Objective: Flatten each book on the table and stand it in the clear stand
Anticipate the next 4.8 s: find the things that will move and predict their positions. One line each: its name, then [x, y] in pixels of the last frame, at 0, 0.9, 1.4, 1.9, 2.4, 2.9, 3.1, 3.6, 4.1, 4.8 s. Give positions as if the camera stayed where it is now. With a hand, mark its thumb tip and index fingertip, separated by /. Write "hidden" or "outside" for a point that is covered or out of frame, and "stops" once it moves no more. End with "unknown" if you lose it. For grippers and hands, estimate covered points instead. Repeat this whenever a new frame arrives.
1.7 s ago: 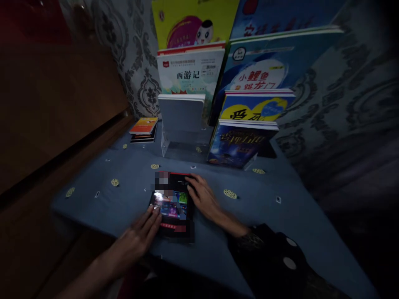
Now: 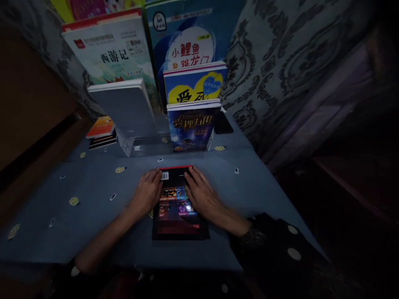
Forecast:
left hand: [161, 181]/[164, 173] [172, 178]/[181, 170] [183, 176]/[193, 168] [184, 174]/[195, 166] [188, 174]/[198, 171] [188, 180]/[201, 180] [189, 183]/[202, 184] [191, 199]/[205, 198] [194, 226]/[213, 226] [177, 258]/[193, 239]
right hand: [186, 186]/[181, 173] [186, 186]/[182, 173] [199, 174]/[192, 158] [202, 172]/[194, 156] [201, 172]/[189, 161] [197, 173]/[188, 164] [196, 174]/[188, 164] [192, 178]/[188, 166] [192, 178]/[188, 167] [192, 180]/[186, 173]

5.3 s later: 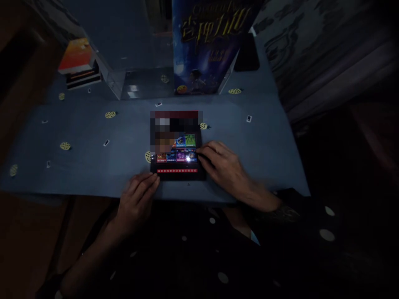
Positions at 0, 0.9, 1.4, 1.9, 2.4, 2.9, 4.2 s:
red and black folk culture book: [177, 148] [178, 149] [179, 147] [177, 143] [176, 149] [174, 159] [166, 156]
left hand: [151, 190]/[164, 178] [199, 191]/[210, 181] [163, 140]/[166, 129] [163, 130]/[164, 118] [162, 131]/[159, 123] [168, 135]/[172, 125] [150, 130]/[150, 123]
right hand: [200, 156]/[191, 153] [204, 157]/[194, 157] [191, 141]/[186, 130] [191, 126]/[187, 114] [184, 133]/[181, 117] [183, 144]/[175, 133] [194, 157]/[185, 154]

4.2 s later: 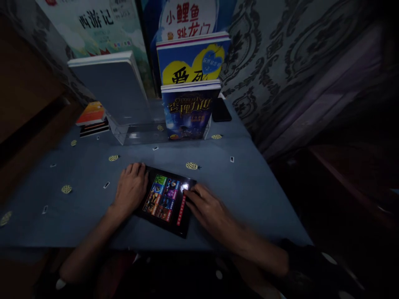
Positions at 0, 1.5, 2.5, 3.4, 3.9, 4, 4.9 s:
red and black folk culture book: [161, 198] [152, 197] [147, 206] [129, 226] [102, 214] [118, 201] [152, 202]
left hand: [147, 172]/[147, 165] [177, 178]/[181, 165] [150, 172]/[154, 162] [157, 250]/[165, 203] [103, 238]/[123, 203] unknown
right hand: [187, 199]/[178, 195] [182, 214]/[173, 196] [180, 183]/[169, 173] [173, 216]/[158, 199] [165, 213]/[158, 188] [162, 206]/[161, 173] [172, 188]/[163, 183]

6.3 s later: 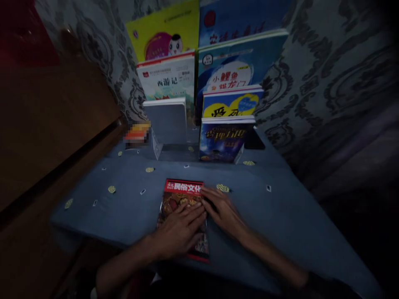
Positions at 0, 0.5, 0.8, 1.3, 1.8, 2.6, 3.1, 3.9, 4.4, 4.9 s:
red and black folk culture book: [183, 218] [183, 217] [184, 219] [184, 215] [169, 172] [162, 111] [167, 115] [169, 121] stops
left hand: [203, 234]/[210, 215] [187, 245]/[194, 221] [172, 217]/[171, 196] [167, 199]/[171, 194] [148, 158]/[157, 154] [147, 112]/[150, 105] [152, 120]/[154, 116] [152, 110]/[154, 96] [139, 142]/[138, 139] unknown
right hand: [204, 200]/[196, 191] [199, 211]/[194, 194] [194, 226]/[191, 202] [200, 213]/[201, 192] [190, 173]/[188, 173] [185, 116]/[184, 120] [185, 126]/[181, 116] [184, 136]/[182, 122] [180, 171]/[175, 162] [179, 178]/[174, 174]

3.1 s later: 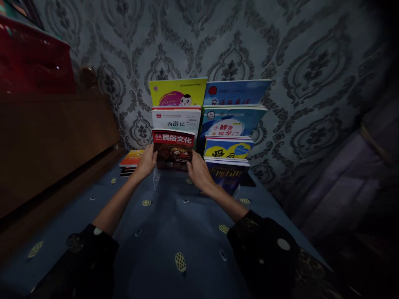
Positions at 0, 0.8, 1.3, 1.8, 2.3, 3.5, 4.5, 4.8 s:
orange and yellow story book: [132, 158] [132, 158] [132, 158] [133, 159] [134, 161] [172, 255] stops
left hand: [156, 152]/[159, 149] [159, 144]/[162, 132] [136, 170]/[136, 166] unknown
right hand: [189, 162]/[185, 152] [186, 170]/[184, 156] [181, 207]/[175, 196] [178, 215]/[172, 209] [178, 213]/[172, 212] [176, 239]/[169, 225] [183, 230]/[182, 214] [185, 230]/[182, 214]

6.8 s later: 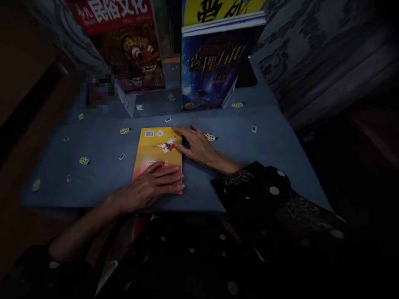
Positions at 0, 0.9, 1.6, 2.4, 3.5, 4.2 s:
orange and yellow story book: [158, 160] [157, 160] [159, 161] [168, 166] stops
left hand: [164, 191]/[186, 188] [142, 138]/[150, 131] [147, 131]/[142, 131] [142, 173]/[158, 163] [175, 142]/[184, 132] [185, 151]/[195, 144]
right hand: [173, 143]/[170, 128] [144, 195]/[133, 187] [158, 198]/[144, 187] [226, 140]/[211, 143] [196, 141]/[187, 130] [196, 139]/[187, 128]

